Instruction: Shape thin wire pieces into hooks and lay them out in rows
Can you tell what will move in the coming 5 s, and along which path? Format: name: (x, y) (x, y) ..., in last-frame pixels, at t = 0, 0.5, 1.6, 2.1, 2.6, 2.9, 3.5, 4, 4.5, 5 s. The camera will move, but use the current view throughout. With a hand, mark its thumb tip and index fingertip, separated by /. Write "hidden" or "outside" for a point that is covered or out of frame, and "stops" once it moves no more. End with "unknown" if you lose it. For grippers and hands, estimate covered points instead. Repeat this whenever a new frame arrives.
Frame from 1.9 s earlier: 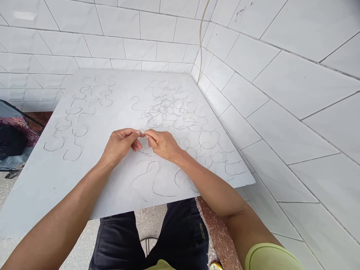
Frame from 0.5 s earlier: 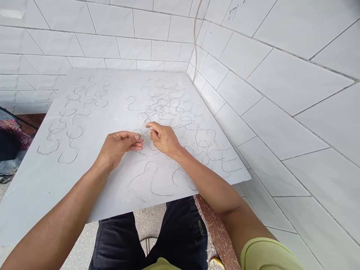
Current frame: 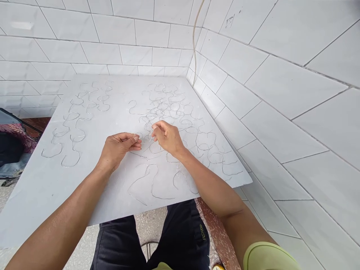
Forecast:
thin wire hook: (146, 134) (148, 134) (146, 143) (148, 143) (148, 141) (145, 139) (145, 138) (142, 137) (145, 138) (145, 138)
left hand: (142, 137)/(140, 139) (142, 137)/(141, 140) (146, 144)/(149, 142) (148, 147)/(151, 147) (147, 147)/(150, 147) (147, 143)/(148, 144) (145, 143)/(149, 141) (143, 135)/(145, 144) (145, 137)/(148, 143) (142, 133)/(147, 139)
right hand: (155, 128)/(153, 132) (164, 114)/(162, 114) (153, 136)/(145, 138) (155, 139)/(146, 140) (154, 135)/(148, 135) (151, 136)/(147, 139) (152, 138)/(147, 141) (146, 135)/(144, 139) (153, 138)/(148, 142) (157, 132)/(151, 135)

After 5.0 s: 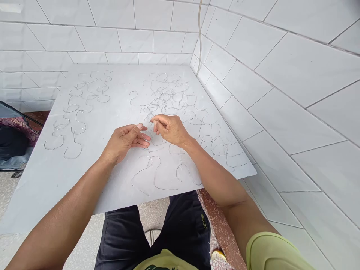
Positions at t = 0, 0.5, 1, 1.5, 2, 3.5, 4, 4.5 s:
thin wire hook: (146, 129) (146, 131) (146, 132) (146, 132) (128, 117) hidden hidden hidden
left hand: (143, 123)/(148, 130) (144, 126)/(148, 129) (148, 130)/(148, 132) (147, 129)/(147, 133) (122, 117)/(126, 120) (125, 139)/(123, 117) (121, 131)/(121, 114) (109, 125)/(111, 109)
right hand: (158, 123)/(152, 126) (156, 125)/(150, 129) (149, 125)/(147, 130) (150, 121)/(148, 127) (139, 132)/(142, 137) unknown

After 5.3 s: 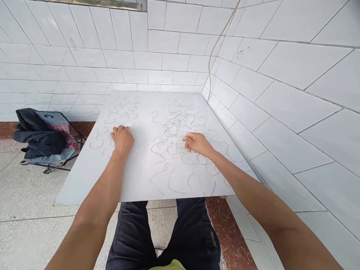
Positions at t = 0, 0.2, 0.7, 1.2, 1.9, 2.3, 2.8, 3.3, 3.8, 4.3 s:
thin curved wire piece: (154, 149) (154, 149) (154, 149) (156, 144) (168, 132) (168, 130) (164, 131) (164, 130) stops
left hand: (131, 134)/(132, 130) (133, 132)/(132, 124) (135, 132)/(135, 129) (139, 131)/(138, 126) (162, 135)/(161, 133) (159, 134)/(158, 135) (156, 130)/(157, 134) (154, 127)/(159, 133) (160, 130)/(161, 133) (161, 129)/(161, 134)
right hand: (185, 139)/(184, 143) (183, 140)/(182, 144) (178, 135)/(177, 137) (162, 141)/(164, 138) (170, 124)/(173, 128) (172, 127)/(174, 131) (168, 134)/(171, 143) (169, 133)/(172, 142) (167, 134)/(169, 143) (164, 139)/(169, 145)

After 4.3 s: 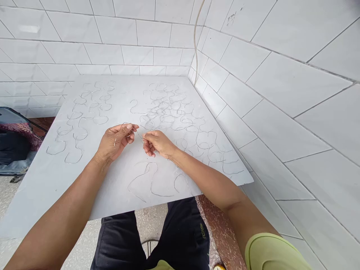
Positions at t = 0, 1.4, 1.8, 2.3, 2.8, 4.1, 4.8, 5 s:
thin curved wire piece: (133, 124) (130, 124) (133, 127) (135, 132) (134, 130) (141, 140) (138, 142) (140, 140)
left hand: (133, 125)/(135, 132) (135, 129)/(135, 137) (138, 131)/(136, 139) (140, 137)/(137, 146) (136, 133)/(134, 139) (141, 143)/(142, 150) (138, 146)/(139, 153) (140, 143)/(142, 150)
right hand: (141, 136)/(147, 143) (142, 131)/(145, 142) (145, 138)/(136, 137) (146, 142)/(138, 142) (143, 135)/(138, 140) (144, 139)/(145, 142) (139, 141)/(142, 143) (141, 136)/(145, 143)

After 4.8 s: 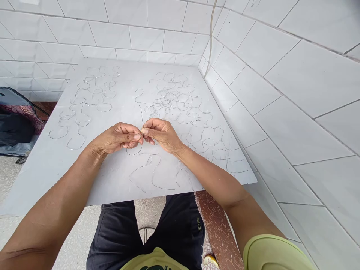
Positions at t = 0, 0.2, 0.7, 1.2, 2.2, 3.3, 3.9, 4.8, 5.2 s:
thin curved wire piece: (142, 132) (144, 130) (151, 127) (151, 124) (147, 127) (146, 125) (145, 123) (147, 123) (144, 129)
left hand: (142, 136)/(142, 143) (144, 133)/(145, 141) (147, 127)/(155, 130) (151, 127)/(152, 132) (145, 123)/(144, 133) (140, 121)/(134, 135) (147, 125)/(147, 129) (147, 123)/(148, 129) (141, 118)/(144, 126)
right hand: (143, 131)/(145, 133) (146, 125)/(149, 133) (150, 121)/(155, 125) (155, 116)/(155, 122) (158, 123)/(150, 128) (157, 127)/(152, 132) (153, 124)/(151, 129) (155, 123)/(151, 129) (154, 128)/(147, 132)

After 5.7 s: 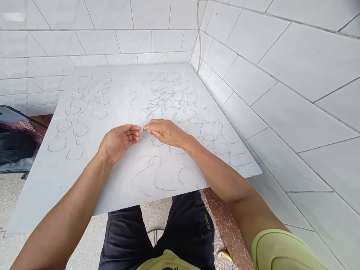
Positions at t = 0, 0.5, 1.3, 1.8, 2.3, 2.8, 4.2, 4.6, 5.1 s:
thin curved wire piece: (140, 132) (130, 136) (144, 133) (143, 131) (145, 133) (146, 129) (147, 125) stops
left hand: (132, 125)/(140, 129) (129, 121)/(136, 130) (145, 134)/(142, 139) (143, 131)/(143, 135) (146, 134)/(145, 138) (143, 132)/(143, 137) (147, 130)/(148, 136) (146, 129)/(147, 136) (149, 131)/(151, 136)
right hand: (151, 129)/(145, 134) (152, 128)/(146, 134) (148, 129)/(149, 134) (151, 129)/(142, 132) (155, 129)/(146, 134) (156, 125)/(157, 132) (149, 120)/(162, 127) (148, 119)/(161, 128) (148, 120)/(160, 132)

